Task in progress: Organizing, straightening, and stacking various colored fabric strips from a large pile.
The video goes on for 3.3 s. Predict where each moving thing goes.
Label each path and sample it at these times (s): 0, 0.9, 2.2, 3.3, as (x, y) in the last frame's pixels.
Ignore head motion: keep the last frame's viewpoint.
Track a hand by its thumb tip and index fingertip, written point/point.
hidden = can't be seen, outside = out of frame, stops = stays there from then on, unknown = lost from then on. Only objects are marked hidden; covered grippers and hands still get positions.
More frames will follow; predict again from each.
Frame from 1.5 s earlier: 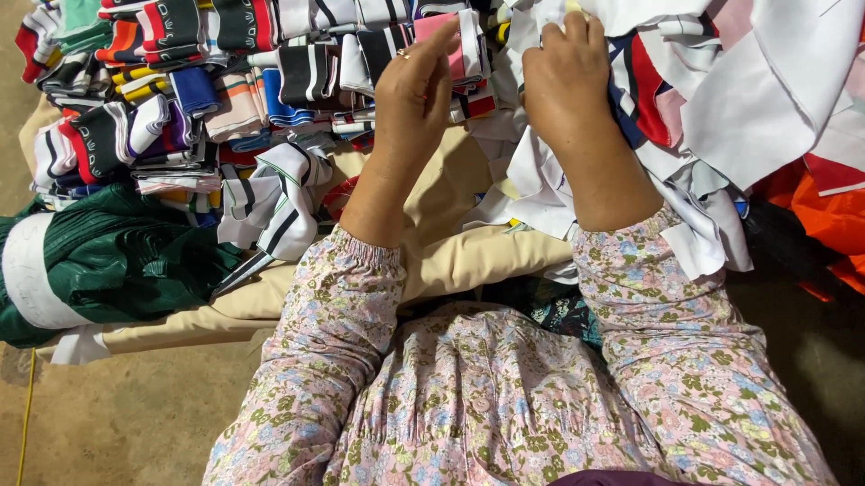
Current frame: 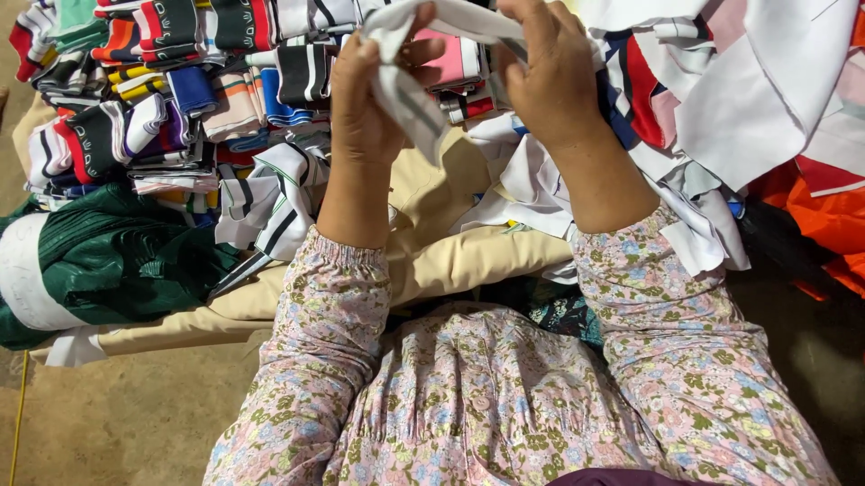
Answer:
white fabric strip with black stripe: (419, 40) (445, 90) (416, 78) (468, 117)
left hand: (378, 46)/(407, 7) (417, 55)/(438, 73) (381, 34)/(401, 37) (432, 98)/(448, 100)
right hand: (510, 53)/(504, 10) (479, 70)/(482, 58) (471, 97)/(470, 78) (560, 42)/(525, 10)

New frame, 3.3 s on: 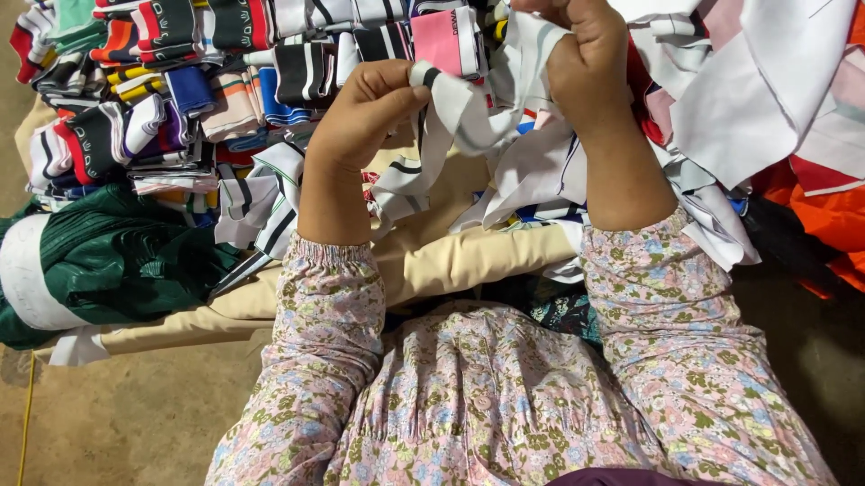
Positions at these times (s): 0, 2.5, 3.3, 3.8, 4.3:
white fabric strip with black stripe: (466, 115) (469, 81) (457, 88) (477, 73) (505, 60)
left hand: (429, 96)/(445, 97) (434, 130)/(437, 142) (448, 77)/(456, 53) (468, 100)/(477, 68) (482, 109)/(500, 109)
right hand: (558, 37)/(523, 5) outside (504, 28)/(496, 61) (468, 69)/(463, 45) (528, 2)/outside

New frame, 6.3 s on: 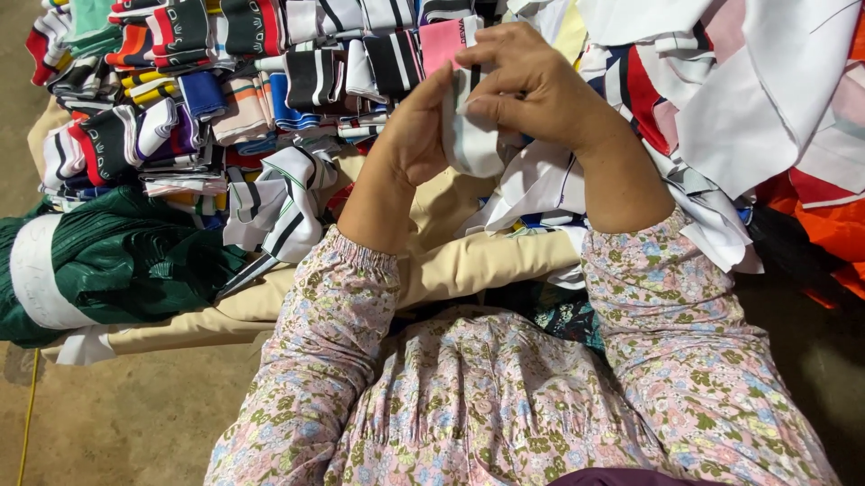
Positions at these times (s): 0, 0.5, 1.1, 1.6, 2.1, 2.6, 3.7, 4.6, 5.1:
white fabric strip with black stripe: (470, 132) (463, 108) (461, 117) (490, 90) (501, 107) (487, 111) (480, 126) (487, 128) (468, 135)
left hand: (449, 62)/(492, 73) (429, 54)/(472, 68) (436, 59)/(460, 68) (425, 49)/(457, 74) (479, 89)/(491, 119) (474, 83)/(490, 69) (456, 61)/(474, 60) (491, 103)/(509, 64) (454, 103)/(439, 122)
right hand: (472, 106)/(468, 104) (464, 130)/(453, 120) (470, 146)/(455, 130) (485, 82)/(488, 80) (499, 52)/(495, 59) (489, 81)/(480, 32) (484, 79)/(478, 82) (501, 58)/(493, 57) (497, 123)/(508, 115)

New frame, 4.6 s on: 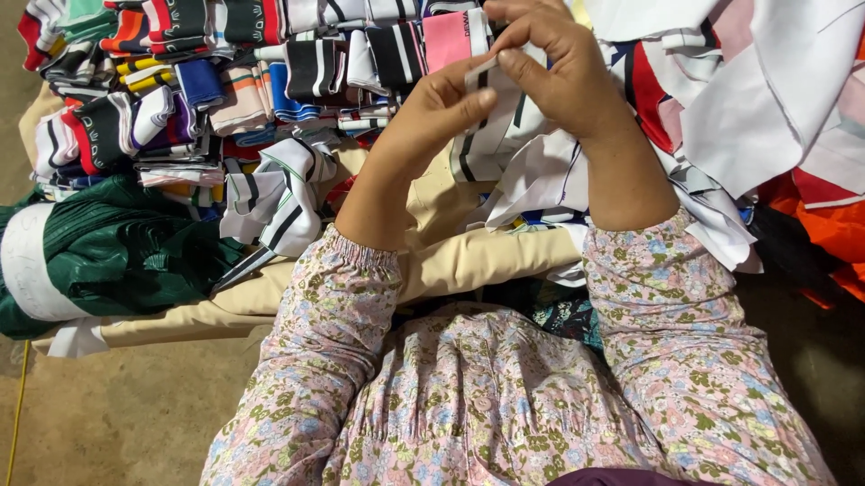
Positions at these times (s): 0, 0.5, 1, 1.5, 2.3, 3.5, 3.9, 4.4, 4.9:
white fabric strip with black stripe: (489, 124) (468, 131) (476, 128) (487, 134) (478, 124) (505, 114) (490, 130) (486, 126) (469, 140)
left hand: (493, 99)/(512, 60) (456, 98)/(441, 117) (473, 92)/(492, 80) (492, 110)/(499, 119) (481, 77)/(493, 77) (500, 153)/(502, 147) (503, 105)/(485, 123) (496, 96)/(492, 130) (454, 61)/(475, 72)
right hand: (504, 53)/(496, 52) (498, 119)/(509, 111) (510, 109)/(509, 102) (491, 77)/(487, 81) (494, 76)/(490, 75) (539, 19)/outside (528, 46)/(521, 41) (521, 27)/(516, 6) (474, 93)/(469, 83)

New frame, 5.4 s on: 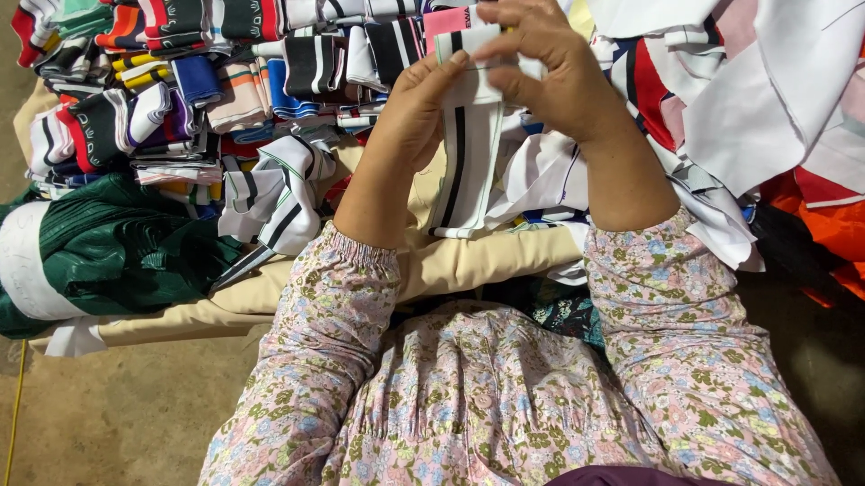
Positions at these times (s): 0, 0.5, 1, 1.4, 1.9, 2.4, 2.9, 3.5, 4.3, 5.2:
white fabric strip with black stripe: (470, 132) (485, 118) (493, 116) (478, 125) (472, 120) (486, 107) (500, 96) (496, 97) (472, 102) (508, 81)
left hand: (465, 57)/(476, 66) (484, 72)/(505, 37) (497, 80)/(468, 111) (468, 62)/(484, 81) (452, 42)/(476, 52) (471, 52)/(497, 9) (499, 80)/(481, 104) (490, 68)/(455, 107) (455, 45)/(474, 33) (467, 50)/(459, 102)
right hand: (491, 72)/(478, 53) (503, 35)/(499, 17) (516, 23)/(510, 10) (499, 56)/(490, 39) (503, 70)/(466, 47) (501, 47)/(490, 16) (534, 16)/(543, 43) (514, 28)/(510, 33) (513, 62)/(484, 21) (523, 26)/(515, 6)

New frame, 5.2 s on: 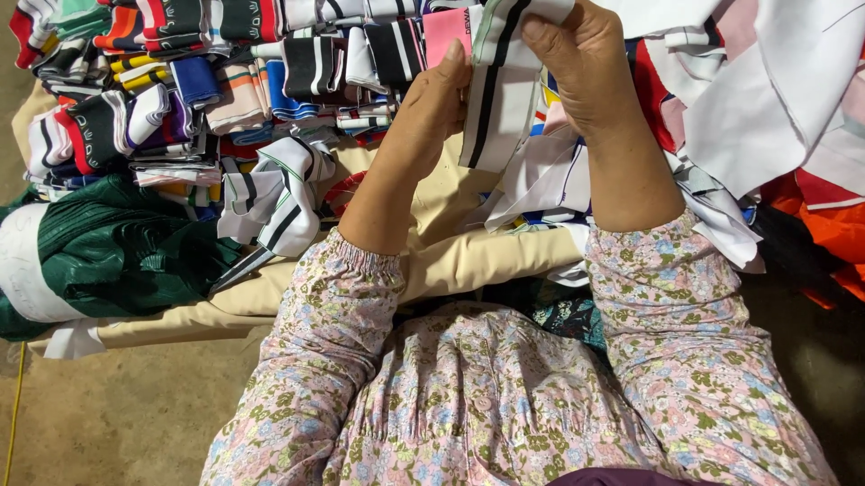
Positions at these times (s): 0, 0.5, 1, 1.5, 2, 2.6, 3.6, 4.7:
white fabric strip with black stripe: (506, 81) (513, 74) (504, 80) (480, 90) (487, 70) (515, 75) (466, 70) (399, 22)
left hand: (464, 51)/(457, 102) (499, 84)/(471, 115) (489, 71)/(488, 105) (449, 40)/(482, 57) (465, 50)/(493, 36) (512, 95)/(500, 118) (447, 54)/(444, 17) (392, 31)/outside
right hand: (520, 26)/(512, 6) (522, 23)/(516, 12) (510, 35)/(503, 18) (495, 68)/(474, 43) (512, 37)/(482, 36) (539, 1)/outside (517, 77)/(468, 51) (511, 32)/(505, 17)

